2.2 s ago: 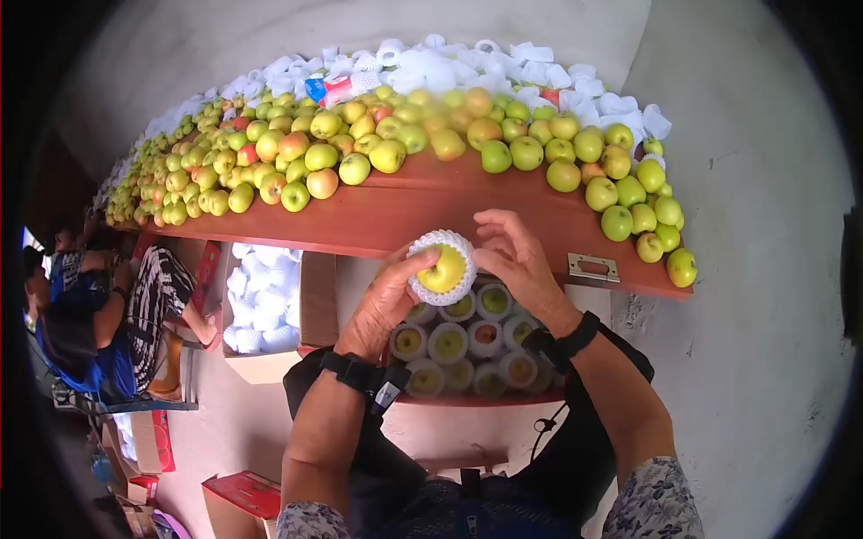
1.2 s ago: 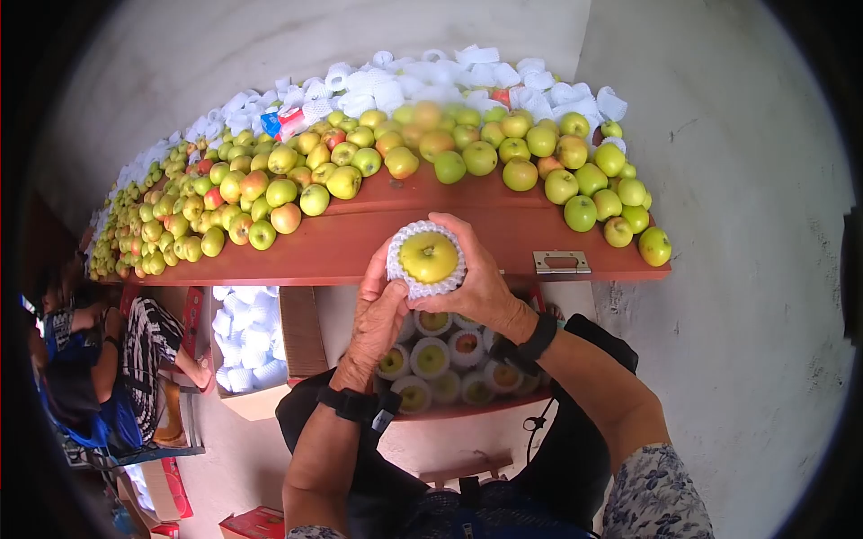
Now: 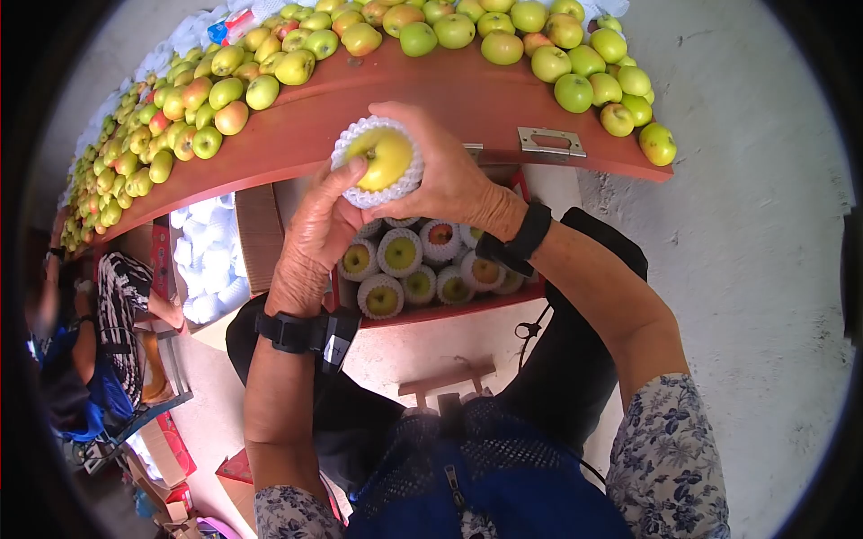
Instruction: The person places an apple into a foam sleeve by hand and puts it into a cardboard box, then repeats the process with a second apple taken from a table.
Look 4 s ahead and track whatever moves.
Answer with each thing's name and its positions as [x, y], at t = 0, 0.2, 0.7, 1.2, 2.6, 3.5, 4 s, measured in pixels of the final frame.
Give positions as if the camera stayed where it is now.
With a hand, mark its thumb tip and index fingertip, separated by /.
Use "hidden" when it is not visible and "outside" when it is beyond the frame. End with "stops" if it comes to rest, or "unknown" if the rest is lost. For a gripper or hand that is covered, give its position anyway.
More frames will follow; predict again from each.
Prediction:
yellow apple in white foam sleeve: [376, 160] [381, 204] [404, 279] [413, 283] [419, 293] stops
left hand: [348, 151]/[375, 143] [371, 203]/[379, 177] [403, 293]/[386, 246] [364, 298]/[352, 277] [359, 293]/[362, 284] [363, 290]/[364, 280] [367, 290]/[363, 279]
right hand: [375, 217]/[375, 107] [393, 246]/[378, 131] [420, 288]/[394, 239] [426, 287]/[406, 250] [416, 295]/[416, 283] [427, 294]/[426, 260] [435, 309]/[415, 270]

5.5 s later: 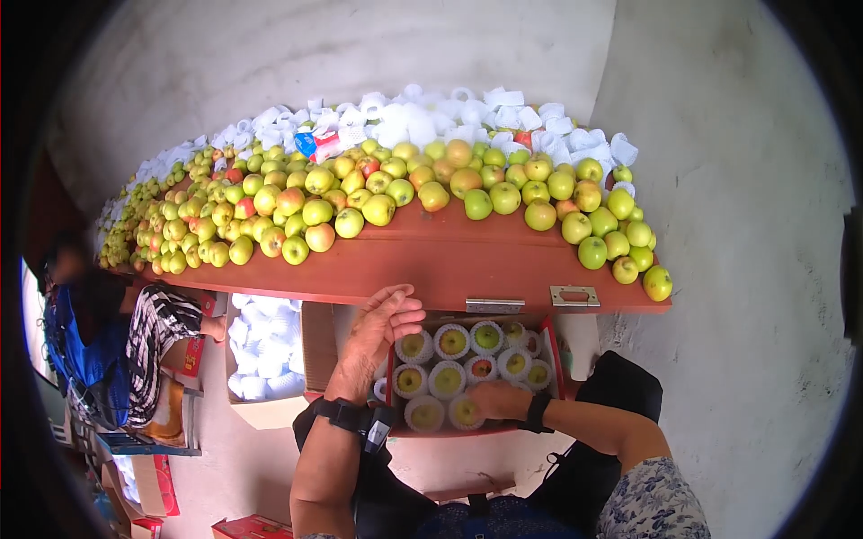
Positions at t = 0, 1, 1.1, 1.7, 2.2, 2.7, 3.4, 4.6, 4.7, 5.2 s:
white foam net sleeve: hidden hidden hidden hidden [287, 364] [268, 358] [368, 289] [413, 274] [414, 277] [438, 276]
left hand: [399, 292]/[410, 288] [397, 271]/[407, 271] [394, 271]/[404, 270] [333, 268]/[346, 260] [303, 271]/[317, 263] [290, 271]/[304, 262] [313, 278]/[316, 268] [388, 264]/[390, 258] [390, 264]/[392, 257] [418, 272]/[412, 244]
right hand: [472, 414]/[476, 400] [416, 418]/[411, 405] [415, 415]/[407, 404] [351, 374]/[335, 362] [294, 373]/[278, 360] [275, 369]/[268, 356] [380, 305]/[367, 265] [436, 287]/[439, 265] [428, 298]/[437, 276] [450, 287]/[450, 272]

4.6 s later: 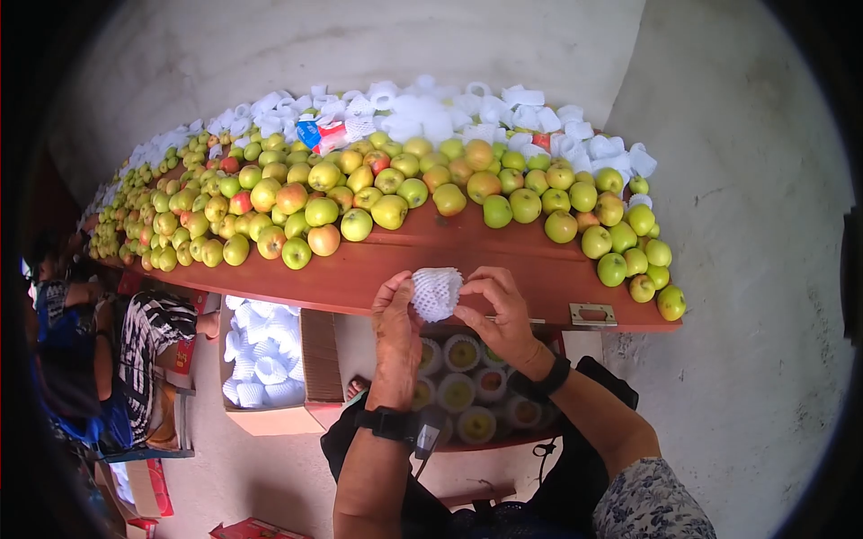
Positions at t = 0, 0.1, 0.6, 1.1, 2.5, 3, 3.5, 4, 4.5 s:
white foam net sleeve: [436, 294] [437, 297] [464, 298] [478, 304] [454, 310] [445, 311] [470, 304] [472, 308] [471, 317]
left hand: [406, 280]/[408, 273] [409, 280]/[411, 272] [443, 294]/[437, 262] [465, 313]/[459, 281] [448, 300]/[441, 289] [431, 297]/[425, 294] [470, 313]/[453, 288] [459, 316]/[443, 283] [459, 310]/[456, 298]
right hand: [463, 311]/[468, 289] [453, 322]/[464, 298] [476, 309]/[476, 293] [489, 289]/[487, 281] [469, 317]/[464, 285] [467, 319]/[471, 293] [487, 288]/[497, 285] [486, 310]/[481, 275] [474, 315]/[475, 293]

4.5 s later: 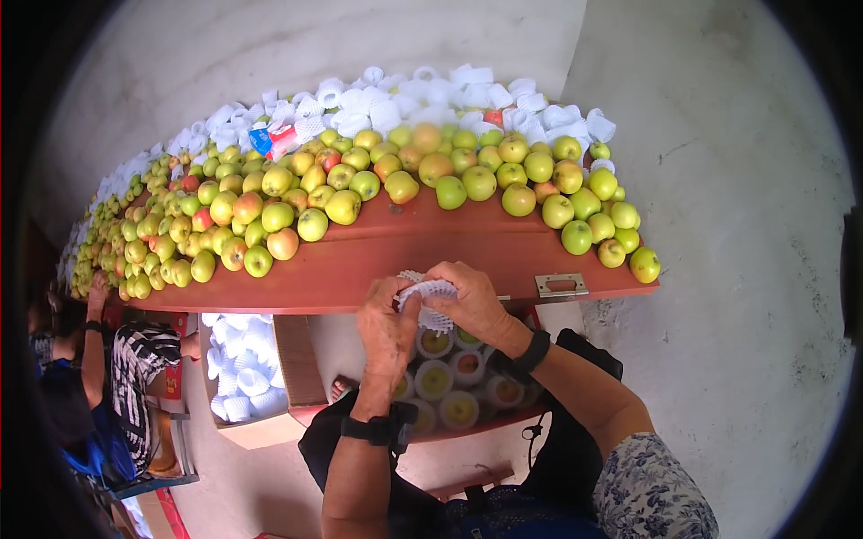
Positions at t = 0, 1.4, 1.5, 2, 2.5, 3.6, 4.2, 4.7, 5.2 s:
white foam net sleeve: [429, 302] [386, 284] [385, 283] [398, 275] [402, 278] [411, 284] [408, 283] [421, 280] [416, 279]
green apple: [450, 193] [447, 195] [447, 202] [472, 243] [461, 253] [432, 287] [437, 283] stops
left hand: [415, 296]/[410, 284] [368, 281]/[365, 280] [368, 282]/[364, 282] [380, 271]/[373, 273] [383, 272]/[374, 279] [405, 276]/[406, 273] [412, 284]/[412, 280] [403, 278]/[412, 278] [380, 278]/[428, 270]
right hand: [431, 299]/[430, 276] [442, 210]/[448, 179] [443, 215]/[451, 183] [481, 244]/[473, 224] [472, 262]/[461, 222] [438, 298]/[430, 257] stops

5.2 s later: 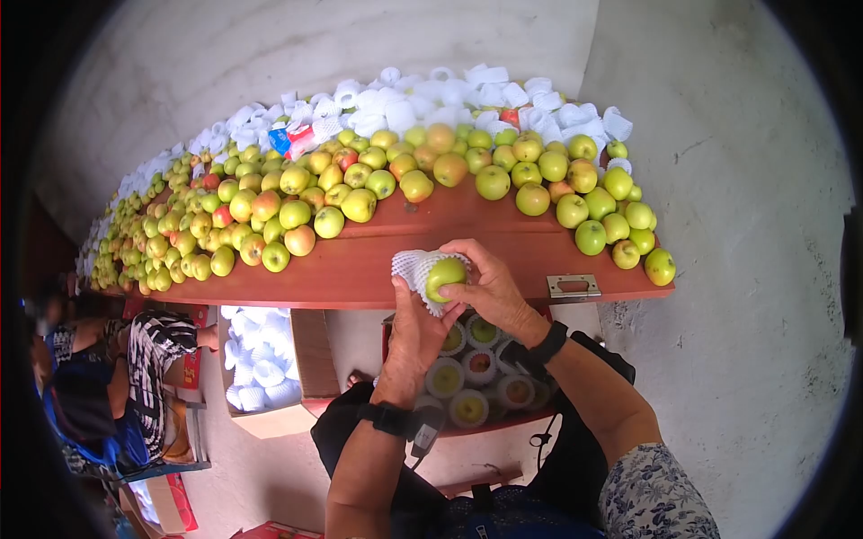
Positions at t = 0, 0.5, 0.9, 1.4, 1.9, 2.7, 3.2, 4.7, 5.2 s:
white foam net sleeve: [425, 276] [404, 282] [406, 277] [405, 278] [407, 280] [407, 285] [403, 287] [407, 270] [411, 268]
green apple: [445, 279] [419, 292] [413, 293] [423, 290] [426, 286] [429, 291] [429, 295] [428, 276] [431, 277]
left hand: [389, 275]/[438, 268] [369, 293]/[413, 269] [363, 289]/[414, 266] [379, 283]/[415, 264] [383, 281]/[423, 264] [375, 286]/[426, 267] [366, 290]/[422, 273] [427, 288]/[428, 272] [423, 291]/[420, 273]
right hand: [444, 292]/[443, 255] [419, 313]/[420, 264] [420, 318]/[424, 263] [426, 313]/[432, 259] [428, 305]/[438, 265] [435, 300]/[427, 272] [435, 303]/[444, 252] [449, 281]/[437, 252] [447, 288]/[444, 256]

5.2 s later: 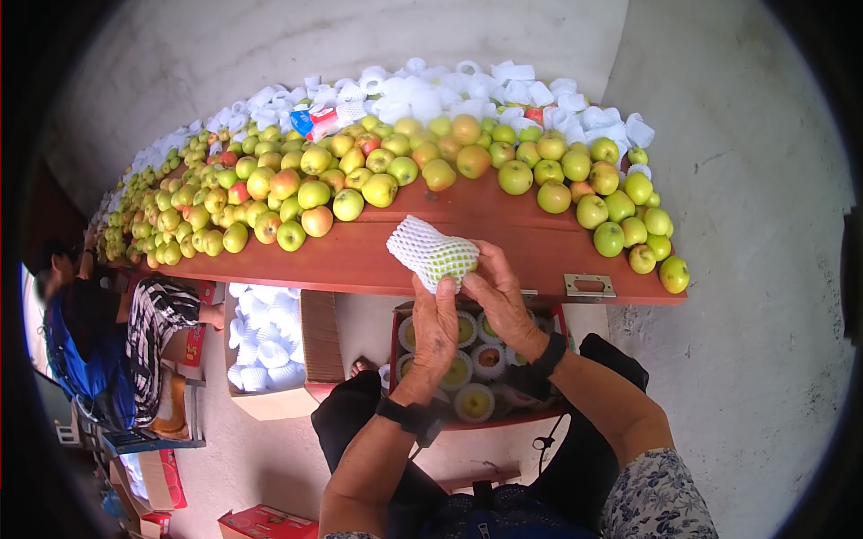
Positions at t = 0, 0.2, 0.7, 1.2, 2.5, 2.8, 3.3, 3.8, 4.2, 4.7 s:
white foam net sleeve: [431, 253] [431, 254] [435, 249] [422, 260] [415, 266] [413, 265] [446, 275] [472, 285] [468, 290] [460, 292]
green apple: [452, 264] [452, 264] [457, 262] [444, 275] [432, 282] [430, 281] [451, 296] [471, 305] [470, 308] [462, 303]
left hand: [443, 277]/[440, 259] [445, 278]/[436, 258] [451, 279]/[442, 259] [411, 274]/[431, 253] [366, 274]/[410, 245] [363, 273]/[404, 248] [398, 264]/[438, 257] [433, 271]/[456, 266] [431, 272]/[456, 272] [413, 272]/[449, 270]
right hand: [467, 276]/[466, 244] [467, 275]/[467, 244] [470, 276]/[471, 241] [454, 289]/[461, 251] [441, 306]/[457, 267] [443, 302]/[456, 266] [466, 286]/[481, 218] [478, 295]/[485, 267] [471, 312]/[464, 267] [462, 336]/[446, 287]

